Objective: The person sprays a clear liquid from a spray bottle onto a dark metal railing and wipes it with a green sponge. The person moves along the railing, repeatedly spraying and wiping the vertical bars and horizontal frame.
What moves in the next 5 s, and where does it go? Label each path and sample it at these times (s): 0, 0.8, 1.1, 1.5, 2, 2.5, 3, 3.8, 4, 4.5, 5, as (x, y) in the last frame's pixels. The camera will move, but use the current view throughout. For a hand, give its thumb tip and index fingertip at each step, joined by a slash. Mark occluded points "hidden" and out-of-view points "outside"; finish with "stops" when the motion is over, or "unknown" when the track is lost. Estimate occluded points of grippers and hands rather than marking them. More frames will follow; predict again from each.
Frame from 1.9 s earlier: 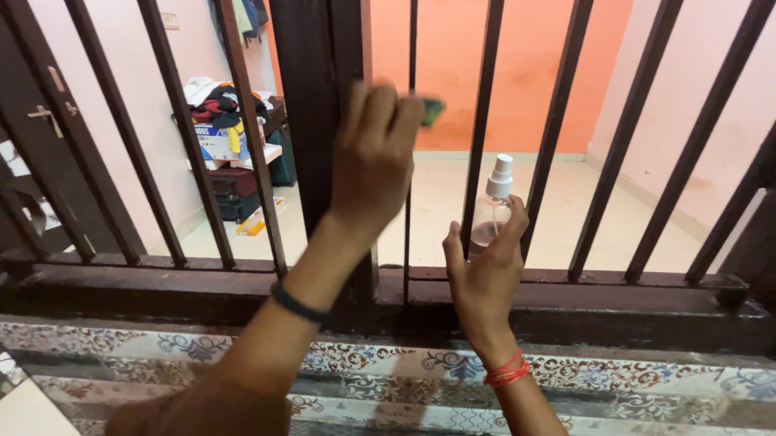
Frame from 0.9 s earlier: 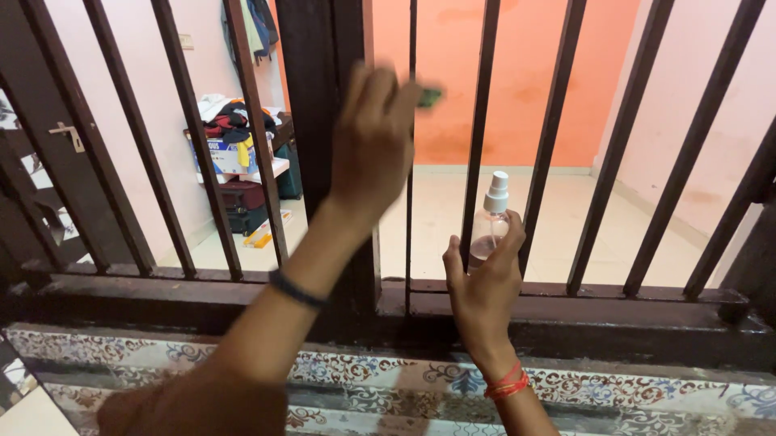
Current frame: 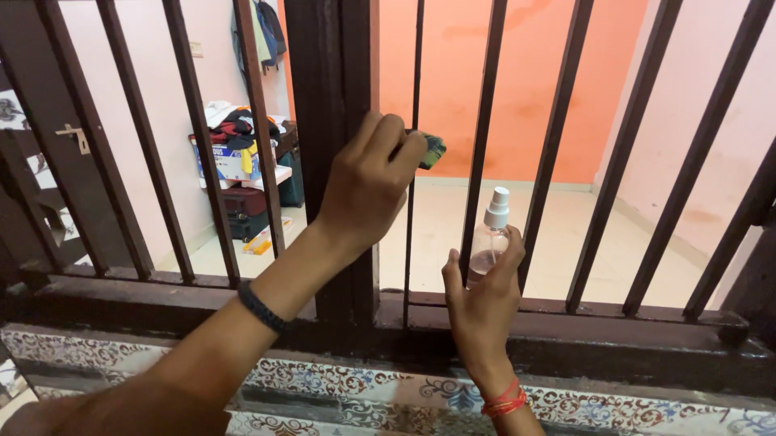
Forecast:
green sponge: (428, 149) (426, 15) (424, 83) (426, 104) (426, 109) (428, 106) (435, 89) (432, 40) (431, 145) (430, 135) (432, 7)
left hand: (410, 135)/(418, 135) (390, 40)/(410, 20) (396, 80)/(413, 75) (392, 98)/(411, 90) (396, 102)/(413, 98) (394, 100)/(417, 94) (403, 89)/(423, 75) (402, 51)/(428, 34) (411, 146)/(420, 141) (406, 138)/(415, 137) (393, 33)/(426, 1)

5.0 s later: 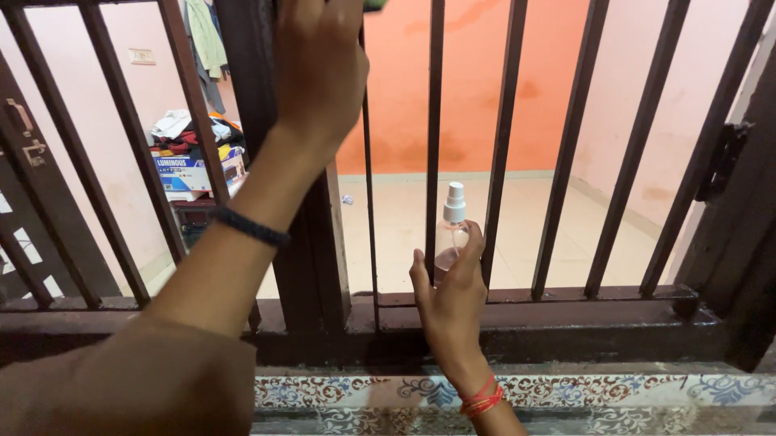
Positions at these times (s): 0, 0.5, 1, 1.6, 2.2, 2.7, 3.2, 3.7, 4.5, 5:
green sponge: (372, 4) (384, 181) (377, 91) (378, 125) (378, 155) (380, 216) (378, 183) (379, 174) (380, 287) (382, 294)
left hand: (336, 31)/outside (362, 185)/(370, 177) (344, 102)/(364, 78) (339, 63)/(355, 44) (358, 161)/(366, 156) (356, 226)/(369, 207) (350, 199)/(366, 179) (349, 194)/(363, 176) (362, 288)/(371, 271) (365, 299)/(374, 281)

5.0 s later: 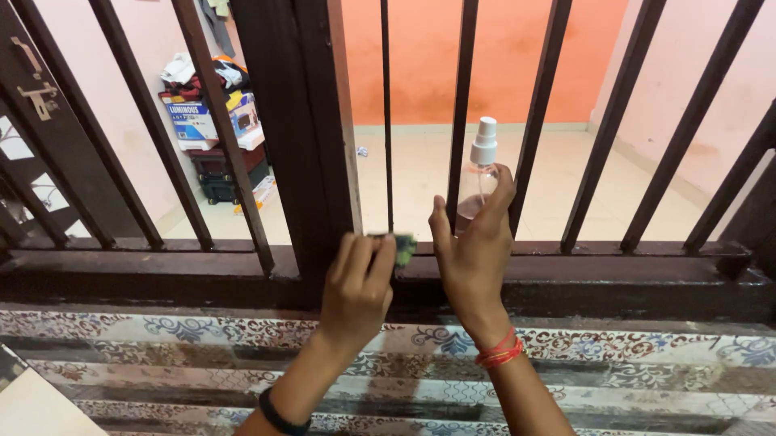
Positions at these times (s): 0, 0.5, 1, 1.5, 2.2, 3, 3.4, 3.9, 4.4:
green sponge: (400, 248) (396, 280) (396, 285) (400, 268) (376, 258) (381, 227) (381, 198) (382, 228) (383, 227)
left hand: (382, 253)/(392, 235) (379, 286)/(389, 267) (382, 284)/(388, 272) (382, 275)/(389, 258) (380, 262)/(377, 246) (375, 235)/(377, 217) (373, 217)/(380, 205) (378, 233)/(380, 229) (379, 234)/(382, 236)

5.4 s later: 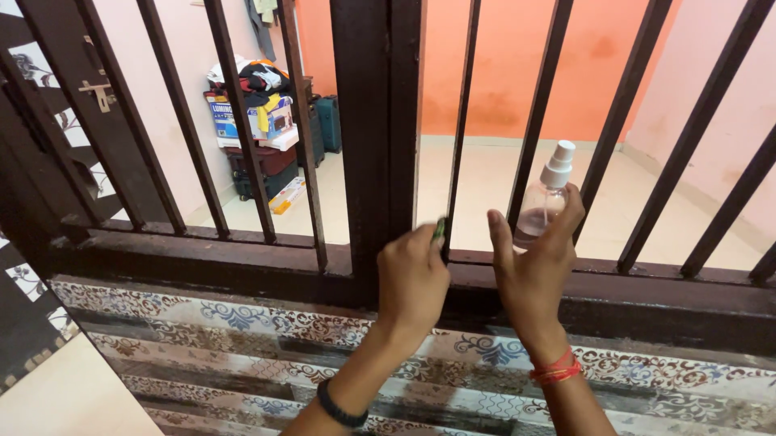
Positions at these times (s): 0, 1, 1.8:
clear spray bottle with white nozzle: (544, 197) (505, 212) (482, 200)
right hand: (499, 212)/(562, 182) (476, 227)/(519, 192) (462, 224)/(484, 193)

